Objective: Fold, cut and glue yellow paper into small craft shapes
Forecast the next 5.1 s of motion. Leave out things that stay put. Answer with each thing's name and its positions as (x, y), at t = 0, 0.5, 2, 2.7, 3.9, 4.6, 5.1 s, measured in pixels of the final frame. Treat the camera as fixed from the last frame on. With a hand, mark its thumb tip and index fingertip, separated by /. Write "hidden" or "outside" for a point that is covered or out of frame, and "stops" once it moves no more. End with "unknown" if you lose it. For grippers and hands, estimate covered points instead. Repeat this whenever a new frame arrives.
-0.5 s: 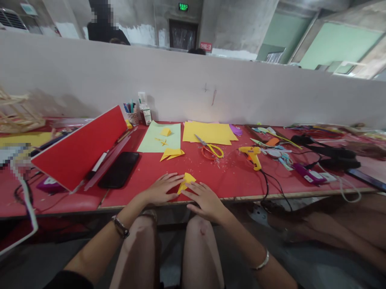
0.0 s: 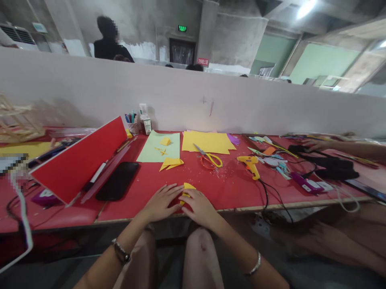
folded yellow paper triangle: (187, 191) (183, 197) (188, 189) (194, 188) (191, 182) stops
yellow hot glue gun: (250, 162) (250, 162) (250, 162) (250, 162) (237, 158) (218, 180) (217, 180)
left hand: (181, 204)/(183, 190) (179, 206)/(183, 190) (181, 198)/(190, 188) (190, 194)/(194, 190) stops
right hand: (181, 207)/(177, 198) (182, 199)/(179, 195) (195, 192)/(190, 192) (247, 182)/(244, 180) (239, 166)/(240, 161) (220, 189)/(223, 182) (223, 188)/(224, 184)

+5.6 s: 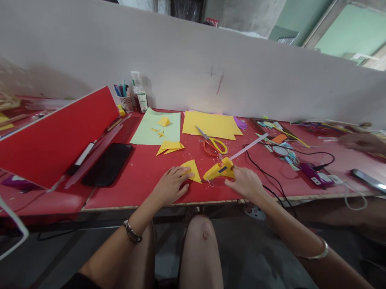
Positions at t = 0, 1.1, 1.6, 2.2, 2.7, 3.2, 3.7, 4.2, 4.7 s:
yellow hot glue gun: (221, 169) (221, 169) (218, 165) (214, 160) (211, 154) (210, 151) (210, 150) (250, 141) (249, 149)
left hand: (187, 184)/(193, 177) (186, 184)/(192, 176) (186, 184)/(191, 176) (187, 184)/(191, 176) (186, 183)/(192, 176) (186, 184)/(192, 177) (186, 184)/(192, 177) (180, 173)/(178, 161) (182, 172)/(178, 171)
right hand: (229, 178)/(229, 173) (230, 179)/(230, 176) (225, 175)/(227, 170) (222, 169)/(224, 166) (218, 164)/(220, 161) (216, 161)/(217, 157) (215, 159)/(217, 153) (246, 148)/(251, 145) (246, 158)/(251, 157)

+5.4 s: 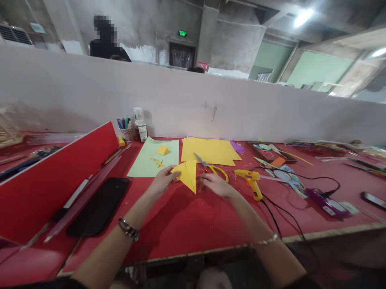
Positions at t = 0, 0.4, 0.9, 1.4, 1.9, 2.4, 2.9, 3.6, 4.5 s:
folded yellow paper triangle: (188, 174) (180, 175) (183, 179) (180, 181) (182, 181) (181, 177) (182, 176) (179, 171) (178, 170)
left hand: (182, 173)/(180, 170) (180, 172)/(175, 179) (181, 173)/(177, 179) (180, 170)/(174, 182) (179, 170)/(176, 187) (179, 169)/(176, 185) (183, 171)/(176, 186) (177, 168)/(174, 182) (176, 167)/(173, 181)
right hand: (197, 180)/(193, 183) (182, 176)/(177, 186) (182, 175)/(180, 179) (179, 177)/(180, 181) (179, 177)/(179, 182) (179, 176)/(178, 184) (180, 175)/(182, 183) (177, 179)/(183, 188) (180, 186)/(182, 189)

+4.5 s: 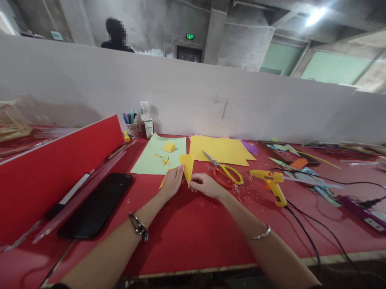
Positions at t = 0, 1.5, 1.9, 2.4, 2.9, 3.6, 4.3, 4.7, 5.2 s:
folded yellow paper triangle: (188, 167) (189, 179) (190, 179) (193, 171) (189, 170) (191, 179) (190, 182) (189, 181) (188, 179)
left hand: (186, 163)/(182, 179) (191, 171)/(181, 181) (188, 168)/(181, 178) (187, 166)/(186, 178) (189, 171)/(186, 181) (190, 174)/(187, 182) (193, 176)/(191, 169) (194, 181)/(194, 170) (193, 178)/(187, 173)
right hand: (189, 185)/(191, 189) (185, 181)/(188, 185) (185, 179)/(190, 186) (191, 171)/(197, 172) (190, 174)/(195, 177) (192, 173)/(194, 180) (194, 174)/(195, 178) stops

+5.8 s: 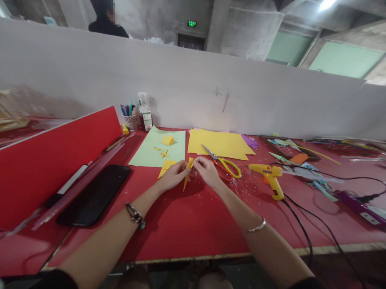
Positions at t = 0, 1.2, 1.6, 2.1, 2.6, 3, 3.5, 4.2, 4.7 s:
folded yellow paper triangle: (188, 170) (190, 167) (196, 162) (195, 162) (195, 159) (193, 161) (188, 160) (186, 156) (191, 159)
yellow hot glue gun: (269, 174) (269, 174) (269, 174) (269, 174) (269, 174) (269, 174) (269, 174) (269, 173) (259, 141)
left hand: (192, 169)/(190, 171) (193, 169)/(190, 173) (187, 162)/(188, 175) (186, 164)/(182, 173) (180, 158)/(176, 168) (189, 165)/(186, 174) (182, 164)/(180, 171) (182, 164)/(186, 169) (184, 167)/(184, 179)
right hand: (193, 162)/(194, 168) (194, 164)/(193, 164) (201, 157)/(202, 160) (201, 157)/(201, 159) (203, 156)/(203, 158) (201, 159)/(199, 158) (206, 164)/(205, 162) (267, 187)/(275, 183) (257, 152)/(256, 147)

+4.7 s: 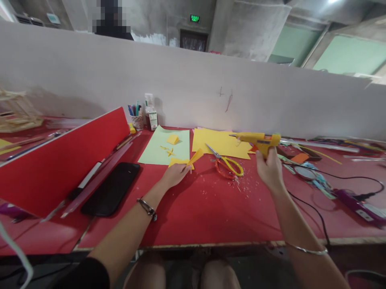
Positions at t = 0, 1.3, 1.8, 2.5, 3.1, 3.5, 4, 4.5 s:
yellow hot glue gun: (261, 141) (213, 153) (212, 154) (216, 153) (219, 154) (219, 153) (217, 154) (222, 152)
left hand: (190, 165)/(189, 176) (188, 166)/(184, 170) (188, 166)/(184, 170) (189, 164)/(187, 169) stops
right hand: (258, 151)/(258, 147) (214, 160)/(220, 154) (214, 162)/(219, 155) (221, 162)/(223, 156) (223, 161)/(226, 156) (223, 161)/(226, 155) (220, 162)/(223, 155) (225, 161)/(227, 155)

